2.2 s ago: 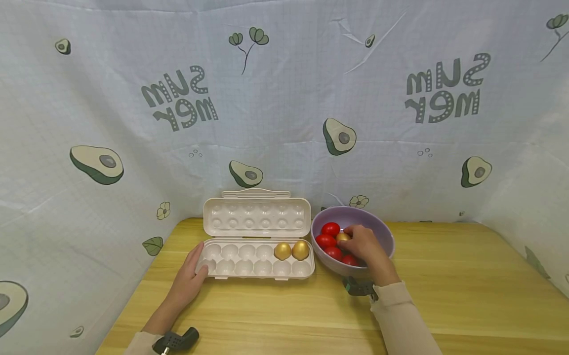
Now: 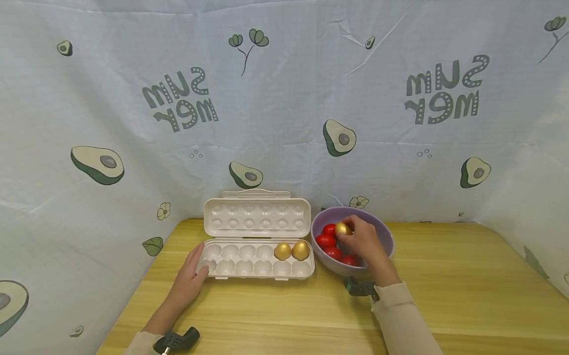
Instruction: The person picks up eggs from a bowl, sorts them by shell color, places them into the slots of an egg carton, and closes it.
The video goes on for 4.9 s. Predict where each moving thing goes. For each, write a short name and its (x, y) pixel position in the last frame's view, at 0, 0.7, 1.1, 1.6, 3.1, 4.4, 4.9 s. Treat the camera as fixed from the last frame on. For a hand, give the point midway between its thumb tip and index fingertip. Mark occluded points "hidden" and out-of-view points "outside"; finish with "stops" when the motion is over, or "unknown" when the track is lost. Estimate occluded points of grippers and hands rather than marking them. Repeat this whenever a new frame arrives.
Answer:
golden egg: (342, 231) (339, 226) (340, 224) (337, 220) (309, 224) (287, 222) (281, 226)
right hand: (353, 230) (350, 225) (350, 223) (345, 220) (318, 224) (297, 222) (290, 227)

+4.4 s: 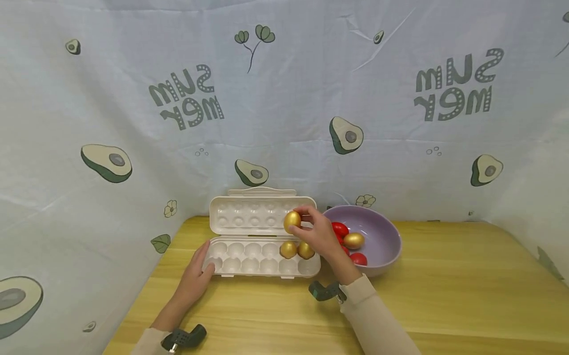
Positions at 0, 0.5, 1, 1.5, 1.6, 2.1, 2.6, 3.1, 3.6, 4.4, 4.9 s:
golden egg: (293, 221) (287, 225) (278, 229) (278, 232) (277, 233) (275, 237) (271, 244) stops
right hand: (303, 221) (295, 226) (286, 229) (286, 232) (285, 233) (282, 238) (279, 245) (281, 249) (280, 247) (287, 235) (297, 223)

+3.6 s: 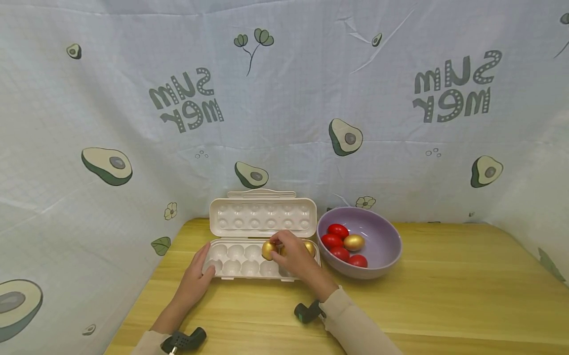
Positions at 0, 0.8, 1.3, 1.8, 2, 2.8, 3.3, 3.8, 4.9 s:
right hand: (280, 249) (287, 237) (297, 224) (312, 217) (319, 214) (340, 216) (349, 222) (354, 227) (357, 247)

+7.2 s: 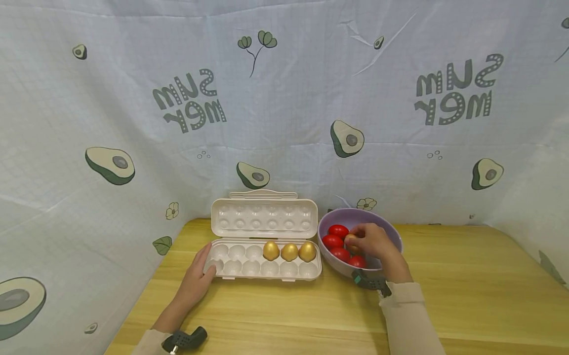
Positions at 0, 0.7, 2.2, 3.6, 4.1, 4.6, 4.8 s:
golden egg: (352, 242) (350, 235) (340, 227) (333, 226) (330, 227) (326, 228) (324, 228)
right hand: (359, 242) (358, 234) (349, 223) (341, 222) (338, 223) (335, 223) (332, 224)

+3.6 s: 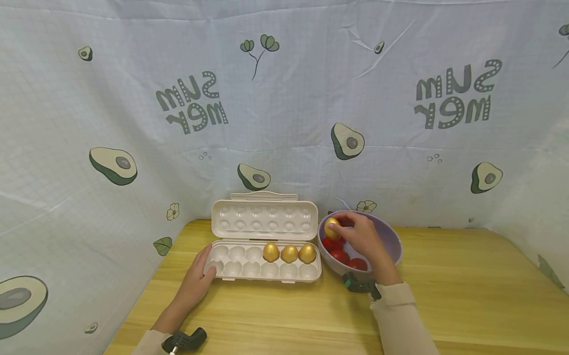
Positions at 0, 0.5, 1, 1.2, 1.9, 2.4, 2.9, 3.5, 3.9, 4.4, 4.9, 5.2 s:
golden egg: (333, 228) (330, 229) (326, 230) (324, 230) (317, 229) (309, 228) (302, 229) (293, 230) (289, 228) (281, 225) (275, 226) (270, 230)
right hand: (341, 223) (338, 225) (335, 225) (332, 225) (326, 224) (318, 223) (310, 226) (301, 227) (298, 223) (290, 220) (284, 221) (280, 226)

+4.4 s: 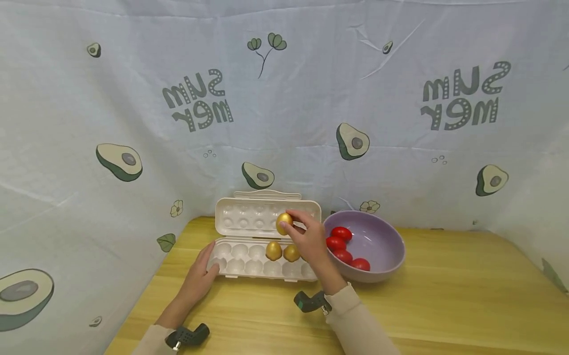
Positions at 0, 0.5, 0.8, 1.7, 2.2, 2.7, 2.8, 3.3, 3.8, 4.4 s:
golden egg: (284, 224) (279, 225) (274, 229) (266, 237) (265, 239) (263, 244) (262, 245) (261, 247) (256, 251) (255, 251)
right hand: (294, 219) (289, 220) (284, 225) (274, 235) (273, 238) (270, 242) (269, 244) stops

